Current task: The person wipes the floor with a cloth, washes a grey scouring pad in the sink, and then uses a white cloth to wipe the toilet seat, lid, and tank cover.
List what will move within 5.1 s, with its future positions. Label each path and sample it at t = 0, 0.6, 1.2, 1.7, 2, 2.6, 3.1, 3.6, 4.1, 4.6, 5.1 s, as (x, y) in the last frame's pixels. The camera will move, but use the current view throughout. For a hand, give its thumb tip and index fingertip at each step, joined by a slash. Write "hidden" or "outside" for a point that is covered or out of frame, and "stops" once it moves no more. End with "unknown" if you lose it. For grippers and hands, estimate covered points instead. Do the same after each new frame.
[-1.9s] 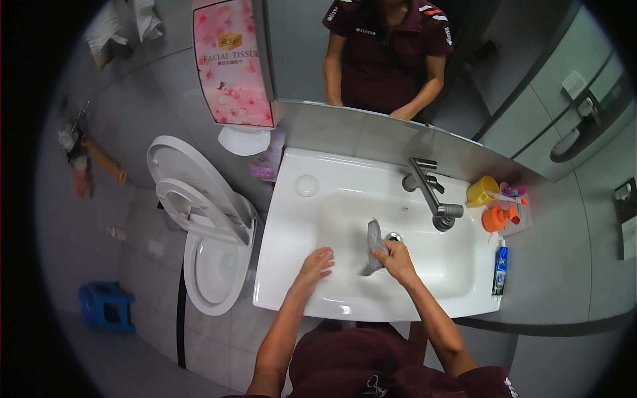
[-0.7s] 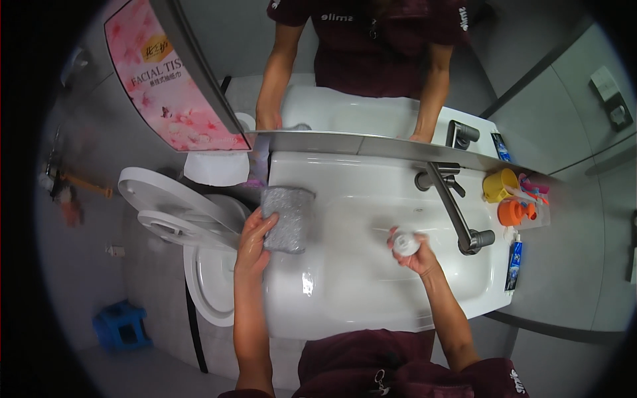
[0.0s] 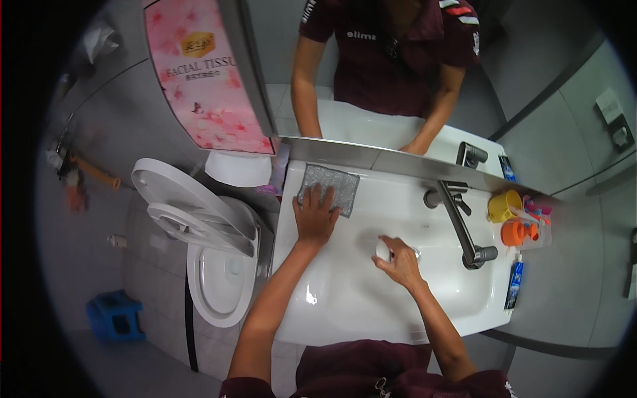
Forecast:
grey scouring pad: (328, 189) (316, 184) stops
small round white cap: (383, 250) (325, 188) stops
white cloth: (99, 42) (99, 42) hidden (283, 311) (335, 319) (375, 299) (322, 208) (309, 294) (413, 316) (481, 307) (465, 260)
left hand: (335, 208)/(331, 189) (243, 213)/(242, 203) unknown
right hand: (377, 260)/(384, 239) (327, 204)/(335, 177) (363, 271)/(363, 256) (354, 299)/(343, 310) (392, 306)/(373, 298) (377, 296)/(373, 291) (286, 224)/(294, 200) (272, 323)/(268, 304) (407, 341)/(408, 331) (473, 318)/(482, 309) (465, 259)/(469, 243)

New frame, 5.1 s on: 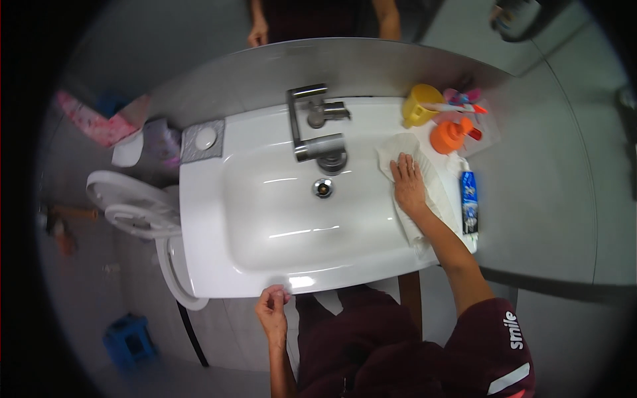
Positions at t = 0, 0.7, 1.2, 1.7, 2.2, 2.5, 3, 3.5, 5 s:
white cloth: (414, 187) (305, 260) (271, 173) (393, 181) (359, 189) (280, 278) (214, 355) (193, 325) (165, 265)
left hand: (278, 291)/(280, 289) (265, 324)/(266, 320) (257, 324)/(259, 320) (270, 320)/(270, 316) (246, 331)/(246, 326) (217, 341)/(218, 329) (197, 366)/(202, 359) (204, 337)/(195, 325) (241, 347)/(233, 346)
right hand: (397, 181)/(395, 162) (285, 258)/(283, 241) (274, 170)/(253, 162) (401, 148)/(398, 130) (373, 174)/(371, 159) (307, 253)/(284, 244) (214, 332)/(212, 324) (197, 314)/(201, 323) (170, 269)/(166, 267)

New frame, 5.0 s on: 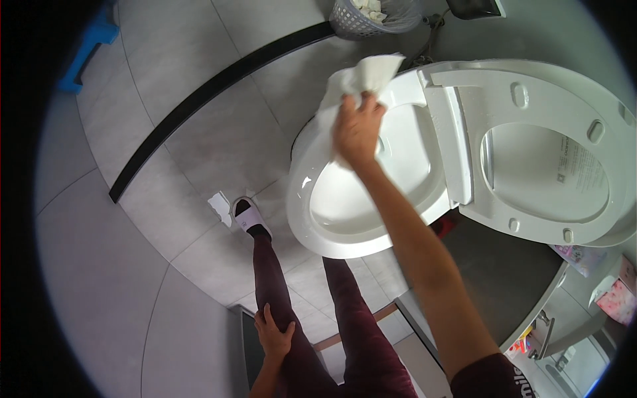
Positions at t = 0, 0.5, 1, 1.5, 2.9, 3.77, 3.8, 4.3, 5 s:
white cloth: (353, 95) (285, 204) (388, 224) (418, 255) (368, 109) (356, 128) (342, 136) (276, 275) (300, 328)
left hand: (293, 325)/(266, 306) (295, 323)/(269, 305) (297, 324)/(271, 306) (298, 323)/(272, 305) (274, 318)/(250, 292) (280, 319)/(255, 294) (279, 320)/(254, 294) (262, 298)/(241, 278) (293, 324)/(295, 314)
right hand: (347, 111)/(347, 98) (294, 239)/(292, 231) (407, 244)/(399, 243) (424, 257)/(424, 247) (383, 97)/(393, 105) (371, 108)/(381, 119) (359, 116)/(369, 127) (271, 251)/(277, 240) (366, 142)/(387, 108)

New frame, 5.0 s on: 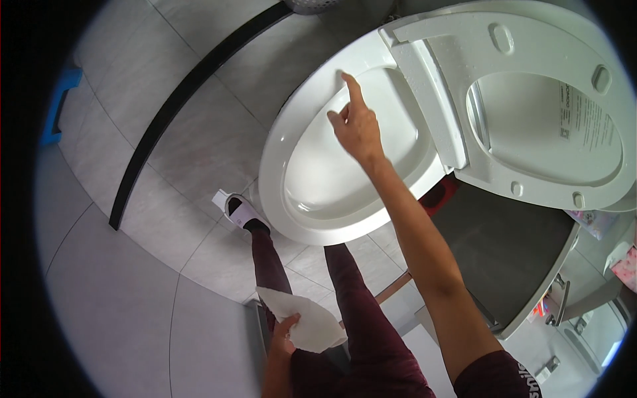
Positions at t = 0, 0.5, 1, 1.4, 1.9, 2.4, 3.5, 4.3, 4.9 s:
grey scouring pad: hidden hidden hidden hidden hidden hidden (564, 229) (554, 243) (443, 263)
small round white cap: hidden hidden hidden hidden hidden hidden (570, 236) (529, 262) hidden
white cloth: (305, 319) (308, 322) (309, 323) (310, 324) (313, 323) (269, 310) (280, 291) (303, 291) (249, 302)
left hand: (296, 317)/(298, 306) (300, 321)/(303, 311) (303, 321)/(305, 310) (304, 321)/(305, 310) (305, 321)/(306, 311) (258, 310)/(262, 302) (276, 277)/(275, 279) (284, 281)/(288, 279) (238, 297)/(236, 282)
right hand: (331, 123)/(347, 82) (334, 129)/(337, 82) (337, 121)/(340, 76) (333, 119)/(338, 71) (321, 171)/(313, 136) (360, 296)/(358, 283) (569, 233)/(570, 233) (558, 240)/(553, 238) (469, 266)/(459, 260)

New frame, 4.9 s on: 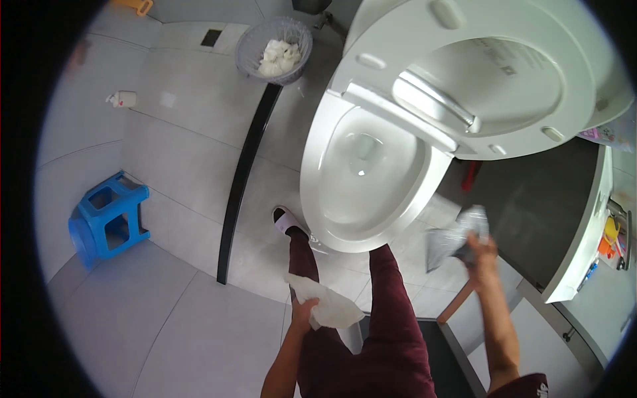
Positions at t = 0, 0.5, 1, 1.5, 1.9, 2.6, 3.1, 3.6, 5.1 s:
grey scouring pad: (456, 240) (324, 140) (326, 126) (325, 151) (329, 152) (334, 133) (326, 156) (328, 144) (410, 215)
white cloth: (325, 303) (304, 314) (309, 316) (310, 313) (309, 310) (309, 311) (308, 311) (308, 311) (313, 303)
left hand: (316, 301)/(315, 292) (296, 311)/(299, 302) (302, 312)/(305, 305) (303, 310)/(306, 302) (301, 307)/(305, 300) (300, 306)/(306, 301) (301, 308)/(305, 300) (299, 305)/(306, 300) (307, 301)/(310, 294)
right hand: (477, 237)/(474, 233) (333, 162)/(325, 146) (324, 144)/(330, 134) (318, 150)/(330, 152) (322, 150)/(333, 153) (325, 137)/(335, 141) (318, 156)/(329, 158) (321, 145)/(331, 148) (426, 211)/(415, 203)

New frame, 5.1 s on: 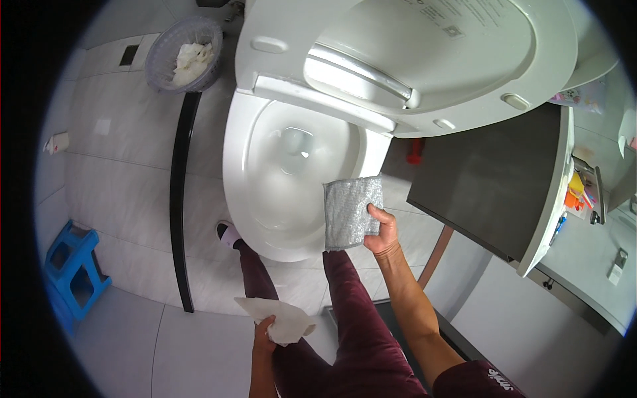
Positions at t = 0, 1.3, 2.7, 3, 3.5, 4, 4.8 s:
grey scouring pad: (352, 212) (327, 238) (293, 152) (296, 148) (296, 137) (290, 146) (331, 187)
white cloth: (279, 318) (285, 318) (303, 334) (307, 331) (308, 329) (304, 330) (281, 323)
left hand: (272, 319)/(273, 309) (275, 318)/(279, 310) (294, 329)/(295, 321) (299, 328)/(298, 318) (299, 324)/(299, 315) (295, 327)/(296, 317) (273, 320)/(278, 311)
right hand: (369, 205)/(355, 197) (326, 244)/(323, 240) (312, 149)/(316, 133) (289, 160)/(290, 149) (295, 147)/(291, 142) (296, 155)/(293, 152) (339, 164)/(336, 168)

